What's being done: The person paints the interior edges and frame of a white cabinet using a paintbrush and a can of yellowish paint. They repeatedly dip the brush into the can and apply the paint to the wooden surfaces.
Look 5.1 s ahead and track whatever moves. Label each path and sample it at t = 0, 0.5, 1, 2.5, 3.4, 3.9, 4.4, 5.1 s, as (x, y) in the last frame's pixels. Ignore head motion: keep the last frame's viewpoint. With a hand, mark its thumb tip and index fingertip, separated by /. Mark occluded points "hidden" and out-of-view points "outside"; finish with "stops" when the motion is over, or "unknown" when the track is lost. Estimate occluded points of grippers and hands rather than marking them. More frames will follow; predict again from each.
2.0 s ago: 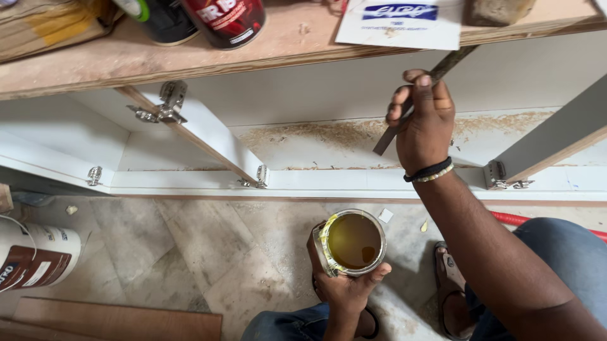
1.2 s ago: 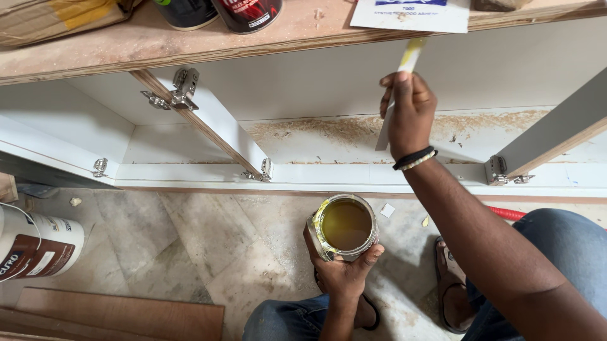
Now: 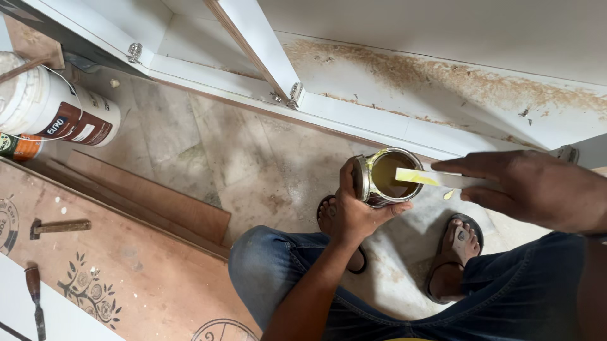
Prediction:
open red can of yellowish liquid with its lid: (391, 177) (400, 178) (394, 176) (347, 84) (318, 104) (308, 105) (306, 107) (325, 111)
thin flat applicator strip with yellow tip: (455, 181) (467, 174) (454, 163) (422, 107) (447, 73) (468, 43) (456, 49) (458, 41)
left hand: (408, 209)/(362, 158) (416, 208)/(369, 157) (410, 206)/(364, 156) (349, 112)/(337, 60) (328, 143)/(317, 91) (315, 139)/(312, 92) (312, 139)/(314, 97) (333, 143)/(332, 97)
right hand: (463, 202)/(432, 166) (457, 197)/(447, 177) (438, 180)/(426, 162) (425, 116)/(417, 111) outside (458, 52)/(460, 23) (456, 28)/(461, 24) (482, 40)/(441, 20)

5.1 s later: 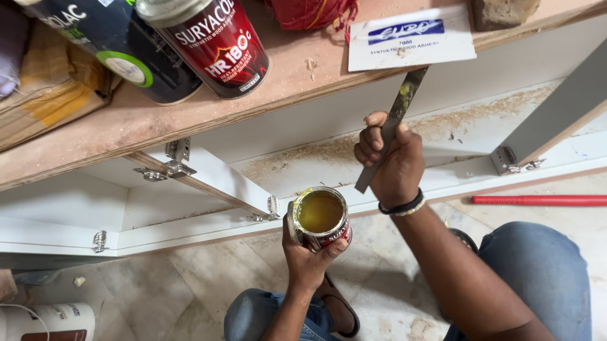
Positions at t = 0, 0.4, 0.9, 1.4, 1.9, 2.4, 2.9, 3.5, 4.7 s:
open red can of yellowish liquid with its lid: (321, 218) (309, 215) (311, 213) (319, 218) (318, 218) (323, 219) (322, 220) (322, 221) (299, 230)
thin flat applicator strip with yellow tip: (392, 128) (368, 113) (370, 129) (425, 110) (393, 114) (411, 109) (397, 117) (428, 105) (350, 130)
left hand: (344, 242)/(318, 203) (333, 235)/(307, 202) (334, 236)/(309, 202) (346, 241)/(314, 204) (344, 241)/(310, 202) (345, 246)/(315, 202) (344, 245)/(310, 203) (343, 249)/(308, 205) (322, 256)/(291, 215)
right hand: (407, 121)/(372, 120) (377, 105)/(361, 96) (365, 115)/(356, 113) (427, 102)/(412, 105) (392, 99)/(380, 105) (422, 104)/(400, 87) (393, 111)/(391, 97) (440, 85)/(415, 91) (355, 112)/(334, 118)

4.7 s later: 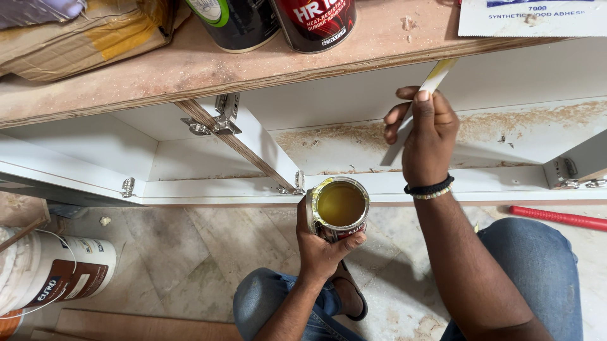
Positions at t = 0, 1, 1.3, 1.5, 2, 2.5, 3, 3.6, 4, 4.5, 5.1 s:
open red can of yellowish liquid with its lid: (340, 208) (329, 223) (326, 220) (314, 211) (301, 204) (288, 214) (283, 218) (286, 218) (297, 213) (292, 221) (268, 245)
thin flat applicator strip with yellow tip: (415, 111) (394, 121) (443, 105) (466, 88) (431, 98) (422, 92) (383, 99) (366, 95) (391, 95) (411, 98) (352, 107)
left hand: (361, 238)/(330, 192) (354, 250)/(311, 204) (352, 243)/(312, 204) (343, 234)/(300, 200) (329, 228)/(280, 194) (315, 239)/(272, 204) (309, 244)/(272, 210) (313, 243)/(278, 207) (322, 239)/(285, 201) (318, 253)/(273, 208) (292, 277)/(249, 229)
right hand: (427, 91)/(399, 95) (391, 113)/(387, 122) (446, 98)/(427, 103) (484, 77)/(450, 85) (456, 76)/(428, 88) (444, 70)/(417, 88) (411, 81)/(377, 74) (368, 91)/(366, 97) (394, 87)/(389, 94) (431, 75)/(414, 77) (373, 81)/(353, 83)

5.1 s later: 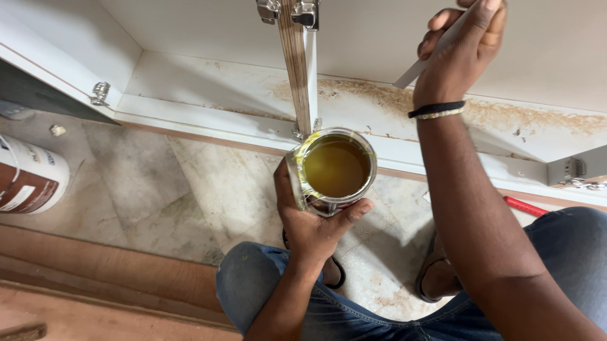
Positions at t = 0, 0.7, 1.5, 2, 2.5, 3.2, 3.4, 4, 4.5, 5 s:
open red can of yellowish liquid with its lid: (334, 170) (346, 162) (364, 154) (354, 152) (355, 147) (353, 153) (347, 154) (343, 152) (334, 151) (344, 151)
thin flat applicator strip with yellow tip: (451, 36) (406, 36) (459, 39) (434, 16) (394, 23) (446, 18) (426, 16) (392, 10) (374, 52) (407, 19)
left hand: (367, 208)/(304, 150) (378, 198)/(313, 143) (395, 193)/(330, 133) (386, 186)/(328, 134) (387, 180)/(328, 128) (385, 187)/(328, 135) (378, 189)/(321, 134) (373, 186)/(320, 133) (367, 181)/(317, 133) (379, 184)/(323, 132)
right hand: (499, 3)/(462, 6) outside/(413, 7) (493, 3)/(458, 14) (457, 5)/outside (398, 1)/(380, 18) outside/(439, 8) outside/(413, 5) outside (369, 48)/(364, 41) outside

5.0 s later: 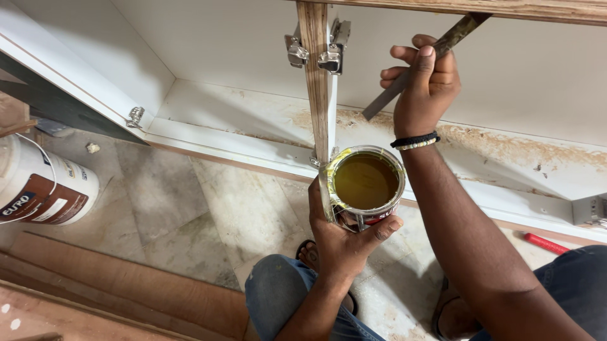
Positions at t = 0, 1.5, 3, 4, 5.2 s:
open red can of yellowish liquid with its lid: (363, 187) (331, 185) (308, 190) (353, 172) hidden
thin flat applicator strip with yellow tip: (425, 64) (398, 73) (335, 61) (452, 110) (380, 174)
left hand: (397, 221)/(343, 167) (366, 213)/(326, 170) (345, 217)/(304, 175) (380, 193)/(331, 153) (346, 144)/(336, 105)
right hand: (431, 46)/(417, 40) (400, 67)/(383, 75) (334, 42)/(323, 56) (436, 118)/(438, 98) (380, 172)/(366, 175)

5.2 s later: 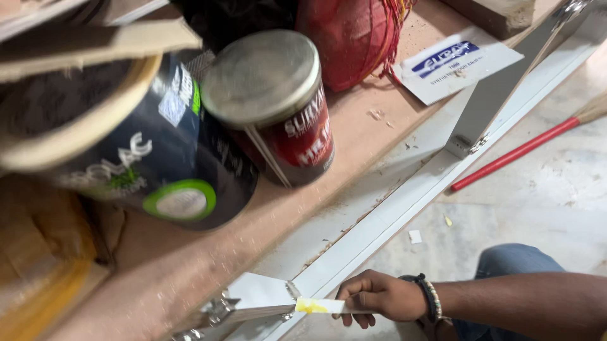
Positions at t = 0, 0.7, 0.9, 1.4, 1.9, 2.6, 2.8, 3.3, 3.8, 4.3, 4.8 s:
thin flat applicator strip with yellow tip: (349, 307) (279, 313) (222, 321) (175, 327) (236, 314) (268, 262) (256, 274) (259, 274) (240, 285) (223, 311) (189, 340)
left hand: (301, 320)/(258, 286) outside outside outside outside outside outside outside outside outside outside
right hand: (347, 306)/(341, 321) (284, 333)/(271, 303) (227, 337)/(228, 303) (176, 309)/(193, 286) (233, 323)/(246, 307) (259, 251)/(261, 262) (255, 269)/(256, 279) (250, 261)/(252, 274) (242, 284)/(242, 291) (222, 331)/(217, 292) outside/(179, 329)

